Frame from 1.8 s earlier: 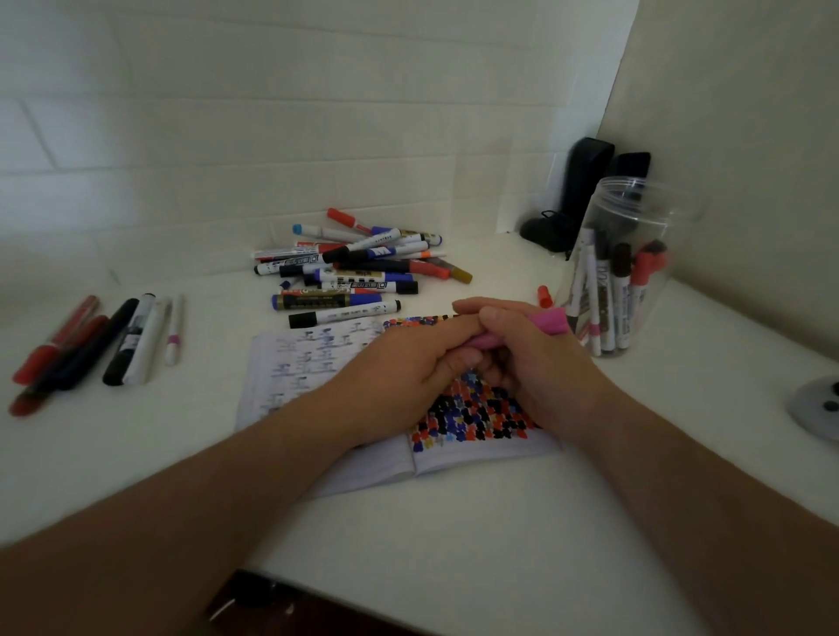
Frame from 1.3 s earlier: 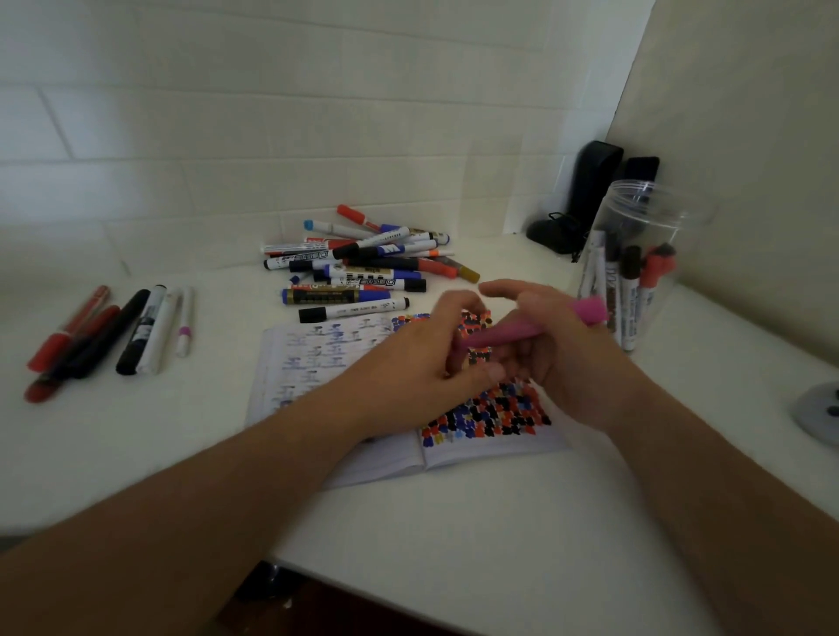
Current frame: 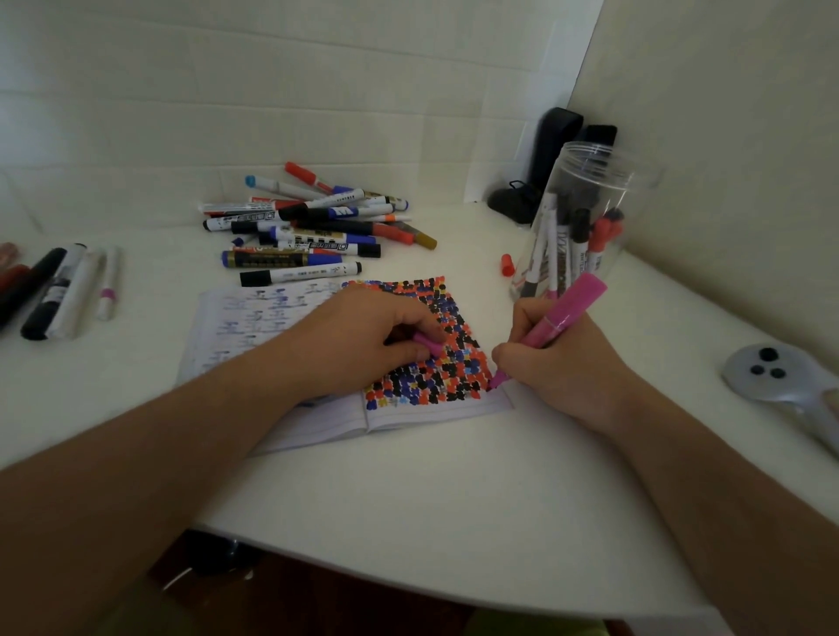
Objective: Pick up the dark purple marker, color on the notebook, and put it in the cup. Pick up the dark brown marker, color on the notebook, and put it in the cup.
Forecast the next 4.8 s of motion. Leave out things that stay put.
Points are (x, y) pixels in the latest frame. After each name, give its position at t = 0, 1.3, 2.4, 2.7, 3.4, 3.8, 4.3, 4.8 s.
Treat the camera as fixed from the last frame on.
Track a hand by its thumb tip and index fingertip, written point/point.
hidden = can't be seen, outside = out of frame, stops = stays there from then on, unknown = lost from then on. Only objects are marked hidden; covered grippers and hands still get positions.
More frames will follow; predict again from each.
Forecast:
pink marker: (551, 325) (559, 314) (475, 310) (468, 309) (749, 48) (645, 175) (633, 250) (633, 250)
left hand: (430, 351)/(449, 336) (440, 336)/(452, 326) (411, 310)/(423, 296) (409, 313)/(425, 297) (444, 330)/(447, 302) (439, 324)/(446, 300) (436, 320)/(443, 306) (318, 276)/(322, 248)
right hand: (496, 354)/(530, 356) (488, 332)/(517, 334) (501, 308)/(491, 304) (495, 303)/(489, 306) (738, 28)/outside (629, 141)/(626, 118) (668, 137)/(649, 161) (420, 276)/(413, 263)

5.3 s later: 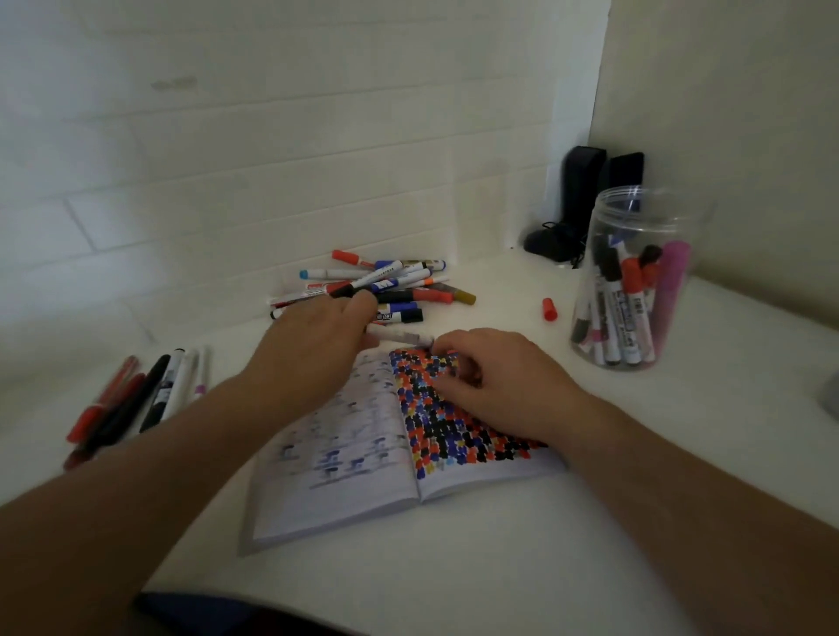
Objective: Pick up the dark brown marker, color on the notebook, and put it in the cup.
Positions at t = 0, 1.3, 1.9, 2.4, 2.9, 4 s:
white marker with black cap: (384, 333) (416, 393) (525, 322) (579, 372) (574, 374) (581, 372)
left hand: (379, 335)/(366, 326) (422, 398)/(420, 392) (442, 418)/(447, 399) stops
right hand: (432, 374)/(429, 350) (413, 400)/(417, 380) (518, 335)/(510, 299) (531, 407)/(566, 406) (531, 409)/(570, 408) (539, 404)/(574, 401)

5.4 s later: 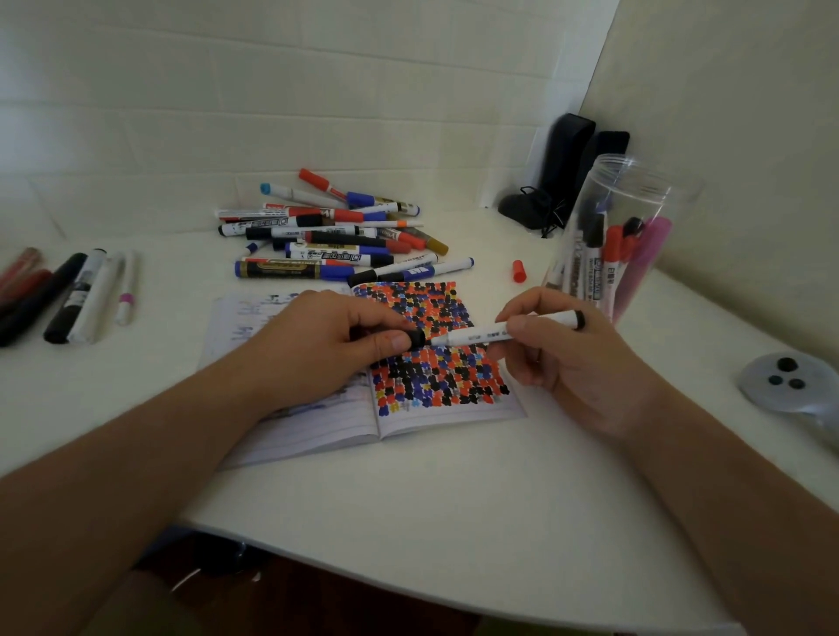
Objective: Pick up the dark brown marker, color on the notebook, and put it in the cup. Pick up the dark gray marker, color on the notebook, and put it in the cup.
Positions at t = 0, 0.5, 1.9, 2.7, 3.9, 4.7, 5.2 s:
white marker with black cap: (505, 330) (468, 336) (690, 101) (622, 246) hidden hidden hidden
blue and white marker with black cap: (421, 273) (421, 273) (421, 273) (421, 273) (468, 292) (461, 337) (634, 237)
left hand: (405, 339)/(421, 323) (410, 352)/(421, 322) (419, 351)/(422, 336) (423, 352)/(412, 330) (457, 291)/(450, 284) (431, 343)/(424, 333) (437, 347)/(441, 329)
right hand: (508, 324)/(500, 327) (478, 343)/(471, 327) (732, 40)/outside (677, 159)/(668, 184) (453, 297)/(456, 277) (432, 341)/(413, 320) (594, 249)/(584, 189)

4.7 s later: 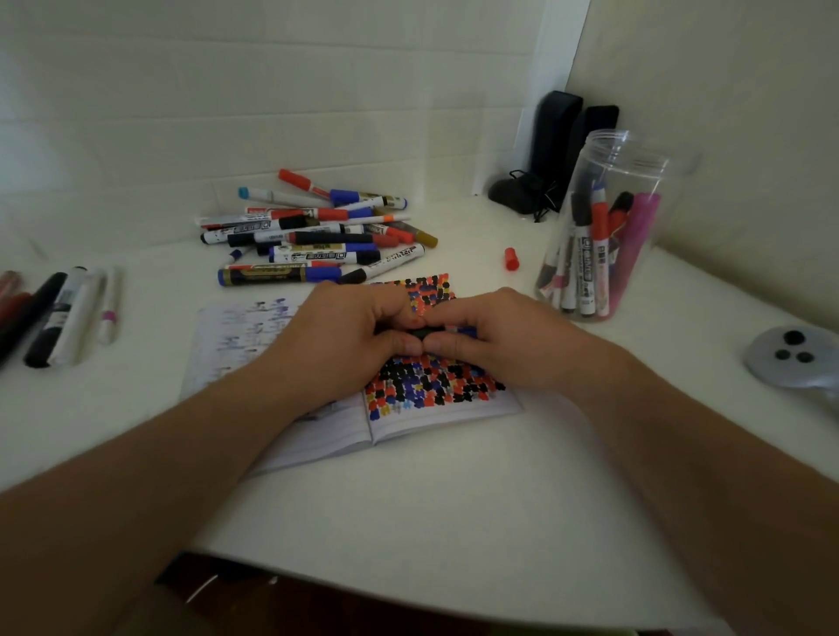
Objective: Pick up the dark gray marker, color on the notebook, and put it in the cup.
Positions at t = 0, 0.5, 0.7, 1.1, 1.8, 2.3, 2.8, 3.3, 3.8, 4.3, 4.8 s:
blue and white marker with black cap: (452, 333) (623, 215) (619, 257) (580, 322) (571, 325) (572, 324) (573, 324) (586, 312) (549, 315) (500, 323) (482, 308)
left hand: (422, 341)/(414, 331) (427, 344)/(431, 326) (426, 357)/(433, 338) (433, 366)/(423, 346) (434, 364)/(422, 345) (434, 364)/(422, 345) (433, 365)/(423, 345) (438, 353)/(455, 331) (435, 342)/(454, 313) (434, 339)/(447, 306) (428, 313)/(440, 288)
right hand: (422, 340)/(401, 319) (582, 233)/(567, 170) (549, 268)/(549, 276) (503, 349)/(538, 356) (509, 359)/(542, 361) (509, 362)/(542, 362) (509, 361)/(544, 363) (507, 331)/(544, 335) (552, 300)/(508, 316) (519, 314)/(503, 319) (502, 287)/(488, 301)

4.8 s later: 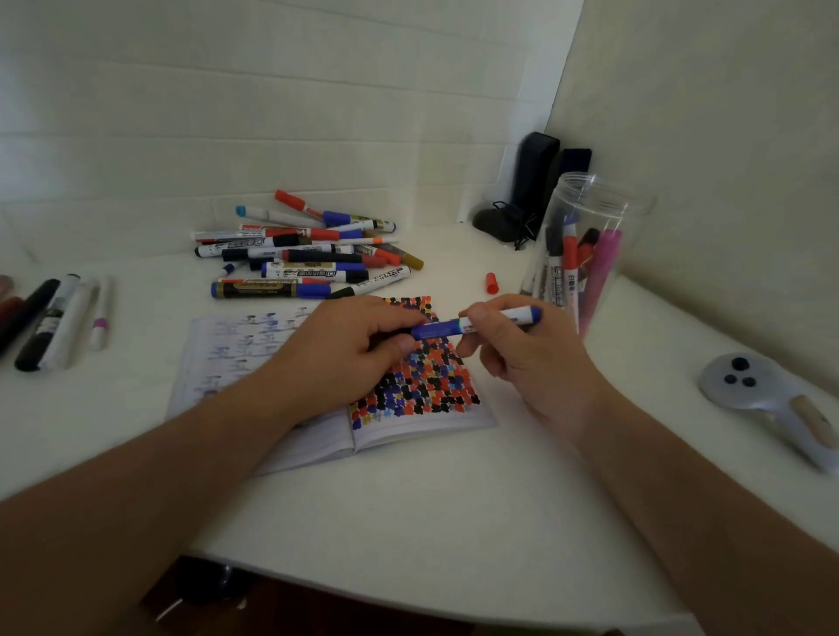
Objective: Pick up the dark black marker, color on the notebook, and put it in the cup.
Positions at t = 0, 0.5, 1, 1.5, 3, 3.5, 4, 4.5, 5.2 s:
blue and white marker with black cap: (459, 327) (274, 231) (107, 286) (96, 325) stops
black and gold marker with blue cap: (270, 288) (270, 288) (270, 288) (285, 278) (471, 335) (537, 311) (525, 344) stops
left hand: (411, 331)/(423, 308) (268, 277)/(269, 255) (137, 324)/(107, 343) (274, 282)/(276, 276) (450, 356)/(430, 350) (405, 347)/(402, 324) (423, 374)/(433, 354) stops
right hand: (479, 309)/(467, 322) (383, 417)/(355, 357) (376, 430)/(358, 388) (404, 406)/(367, 350) (438, 333)/(454, 349) (515, 283)/(506, 312) (479, 370)/(512, 372) (479, 370)/(513, 365) (484, 368)/(517, 365)

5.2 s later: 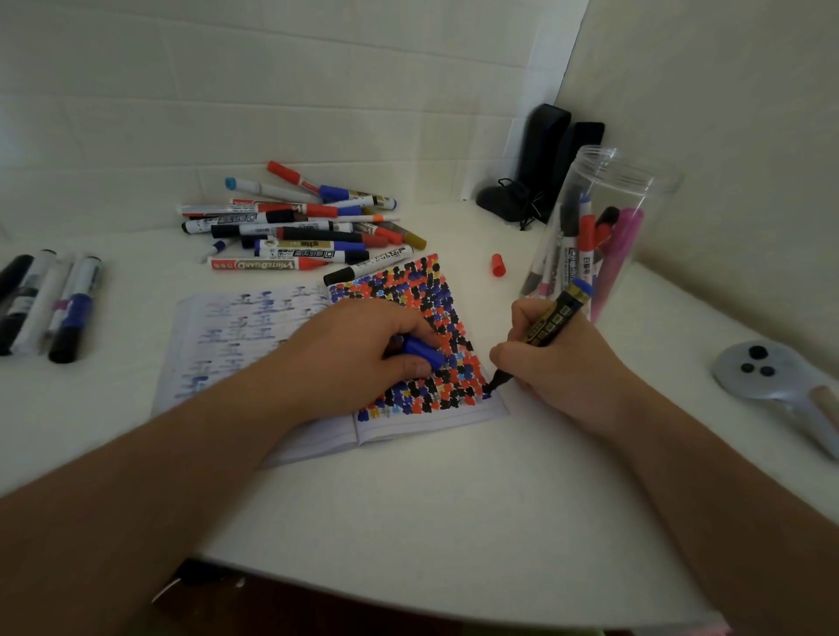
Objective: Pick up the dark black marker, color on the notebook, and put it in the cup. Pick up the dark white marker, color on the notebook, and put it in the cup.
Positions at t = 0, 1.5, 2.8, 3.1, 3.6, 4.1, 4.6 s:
black and gold marker with blue cap: (543, 332) (484, 329) (689, 121) (640, 219) (630, 259) stops
white marker with black cap: (368, 265) (368, 265) (368, 265) (368, 265) (368, 265) (368, 265) (387, 248)
left hand: (432, 361)/(444, 341) (426, 328)/(444, 322) (422, 306)/(435, 312) (422, 309)/(434, 306) (403, 294)/(395, 298) (348, 273)/(332, 256) (354, 252)/(346, 245)
right hand: (495, 355)/(531, 352) (510, 301)/(463, 315) (690, 71)/(716, 17) (652, 142)/(670, 152) (725, 88)/(687, 150) (421, 296)/(414, 296) (420, 303)/(410, 282)

